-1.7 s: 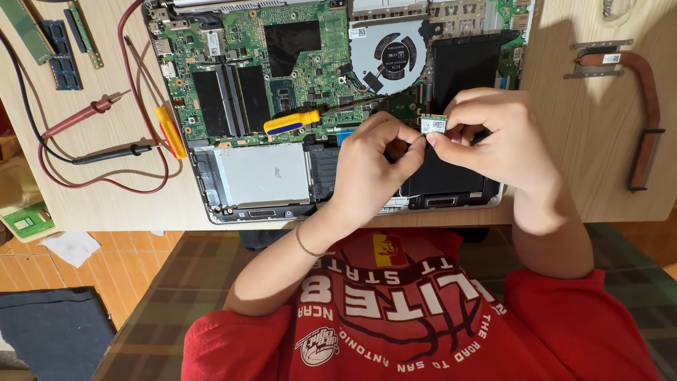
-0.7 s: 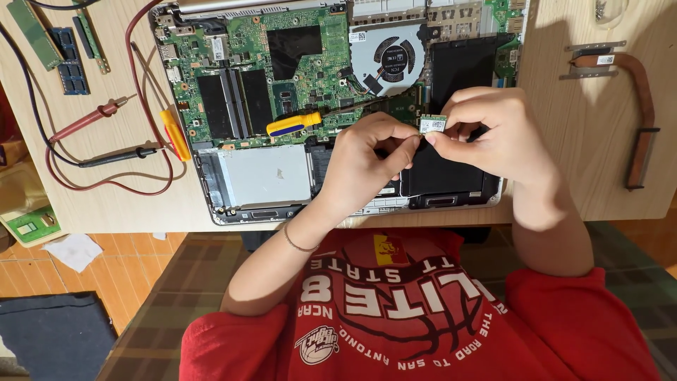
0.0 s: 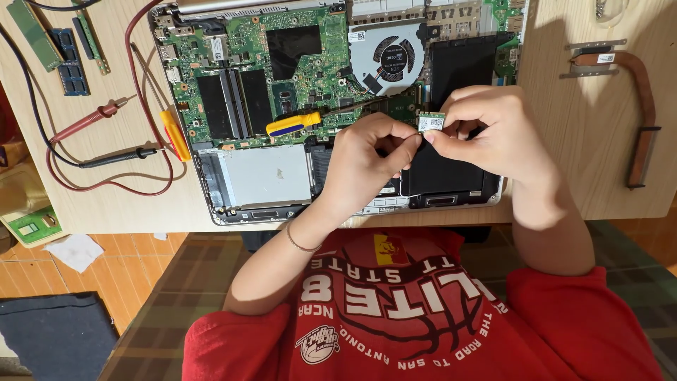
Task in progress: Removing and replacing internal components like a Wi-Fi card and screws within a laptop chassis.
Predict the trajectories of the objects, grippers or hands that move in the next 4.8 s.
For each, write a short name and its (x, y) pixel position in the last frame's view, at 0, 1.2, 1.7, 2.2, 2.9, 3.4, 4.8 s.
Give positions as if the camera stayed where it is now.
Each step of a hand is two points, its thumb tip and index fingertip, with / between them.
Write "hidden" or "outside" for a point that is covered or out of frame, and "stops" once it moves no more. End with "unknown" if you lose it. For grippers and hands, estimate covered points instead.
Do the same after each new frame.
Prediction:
small Wi-Fi card with white label: (431, 123) (442, 99) (440, 104) (434, 118) (434, 120) (436, 111) (431, 120)
left hand: (416, 142)/(413, 143) (420, 139)/(415, 123) (425, 141)/(423, 130) (414, 141)/(418, 129) (413, 142)/(419, 132) (413, 133)/(418, 125) (416, 133)/(382, 132)
right hand: (430, 134)/(450, 135) (440, 114)/(446, 117) (438, 120)/(445, 120) (433, 130)/(455, 130) (432, 130)/(454, 131) (433, 124)/(446, 122) (429, 131)/(448, 131)

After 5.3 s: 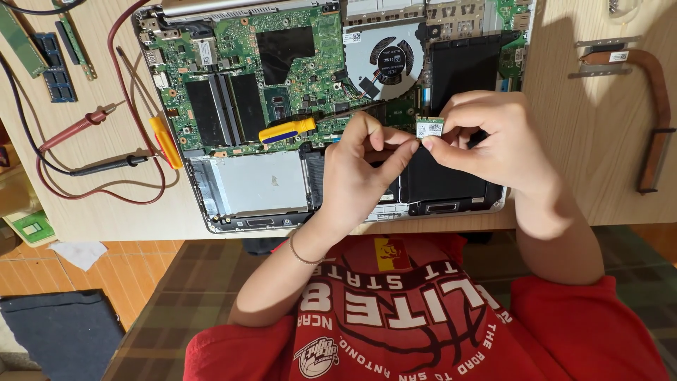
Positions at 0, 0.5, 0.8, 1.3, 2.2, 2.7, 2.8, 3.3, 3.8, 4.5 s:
small Wi-Fi card with white label: (429, 128) (429, 128) (429, 129) (428, 134) (437, 131) (443, 107) (442, 106) (438, 112) (433, 121) (430, 123)
left hand: (411, 144)/(375, 145) (409, 144)/(372, 148) (410, 146)/(372, 149) (411, 147)/(378, 147) (421, 142)/(424, 126) (414, 143)/(407, 124) (421, 145)/(408, 126) (418, 145)/(413, 134) (418, 145)/(411, 139) (419, 150)/(407, 141)
right hand: (427, 138)/(444, 140) (427, 140)/(446, 142) (426, 141)/(447, 142) (428, 145)/(451, 145) (436, 139)/(459, 137) (440, 122)/(449, 120) (440, 121)/(451, 124) (436, 126)/(446, 127) (430, 132)/(439, 132) (430, 133)/(435, 131)

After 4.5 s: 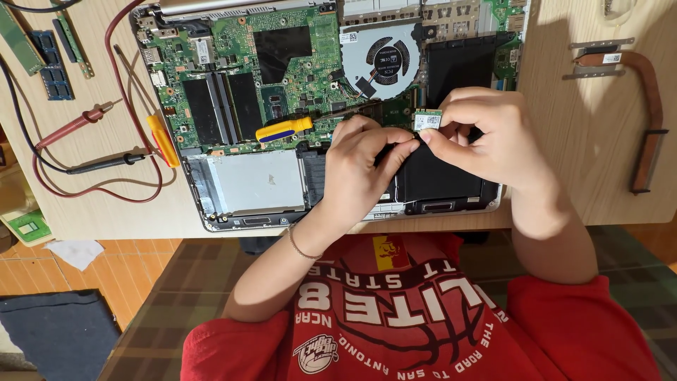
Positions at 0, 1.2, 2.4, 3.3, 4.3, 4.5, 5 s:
small Wi-Fi card with white label: (427, 121) (425, 122) (425, 125) (426, 124) (437, 104) stops
left hand: (416, 147)/(404, 138) (411, 144)/(390, 130) (413, 148)/(390, 134) (408, 147)/(394, 133) (413, 143)/(409, 123) (417, 143)/(412, 125) (411, 144)/(413, 135)

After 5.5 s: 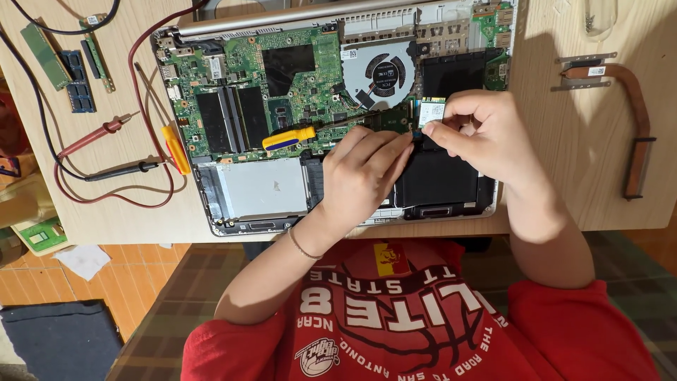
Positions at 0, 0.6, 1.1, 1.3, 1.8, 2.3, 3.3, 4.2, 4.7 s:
small Wi-Fi card with white label: (432, 112) (428, 119) (427, 119) (427, 119) (426, 121) (426, 121) (423, 124) stops
right hand: (429, 127)/(438, 134) (427, 136)/(436, 139) (426, 135)/(438, 139) (427, 135)/(440, 141) (426, 140)/(440, 144) (426, 137)/(434, 137) (422, 140)/(423, 133) (421, 139)/(427, 137) (419, 140)/(428, 139)

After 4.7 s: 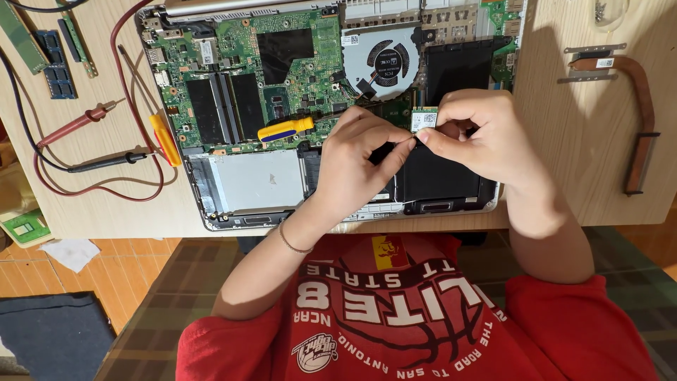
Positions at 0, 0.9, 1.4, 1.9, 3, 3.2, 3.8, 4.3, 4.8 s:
small Wi-Fi card with white label: (423, 120) (423, 123) (422, 121) (421, 121) (420, 122) (419, 123) (422, 119) (429, 113) (434, 107)
left hand: (410, 144)/(406, 141) (407, 147)/(403, 141) (406, 146)/(404, 141) (405, 144)/(400, 133) (405, 144)/(400, 131) (404, 143)/(399, 132) (410, 138)/(404, 129) (415, 137)/(407, 124) (413, 150)/(410, 129)
right hand: (421, 134)/(431, 132) (419, 135)/(429, 132) (419, 134)/(428, 130) (418, 135)/(428, 131) (417, 138)/(423, 132) (417, 138)/(423, 132) (418, 134)/(423, 128) (424, 128)/(429, 124) (432, 125)/(435, 121)

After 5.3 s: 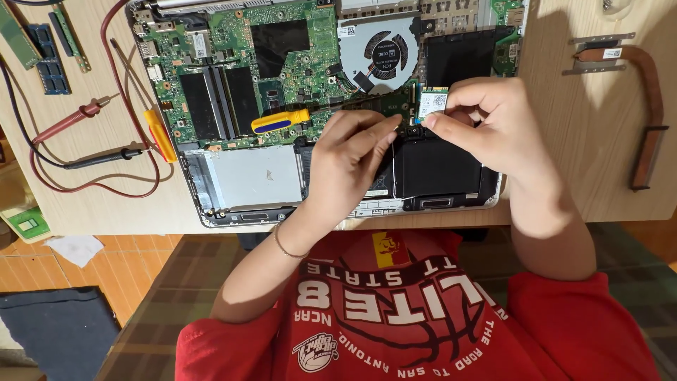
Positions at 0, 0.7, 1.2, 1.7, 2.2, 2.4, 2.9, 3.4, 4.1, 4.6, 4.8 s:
thin antenna cable: (400, 127) (393, 126) (402, 127) (408, 128) (411, 126) stops
left hand: (394, 135)/(397, 117) (383, 124)/(385, 112) (394, 131)/(392, 120) (405, 139)/(401, 124) (403, 138)/(405, 122) (404, 139)/(405, 125) (404, 139)/(408, 125) (403, 140)/(408, 125) (405, 147)/(417, 129) (402, 139)/(397, 122) (407, 142)/(403, 126)

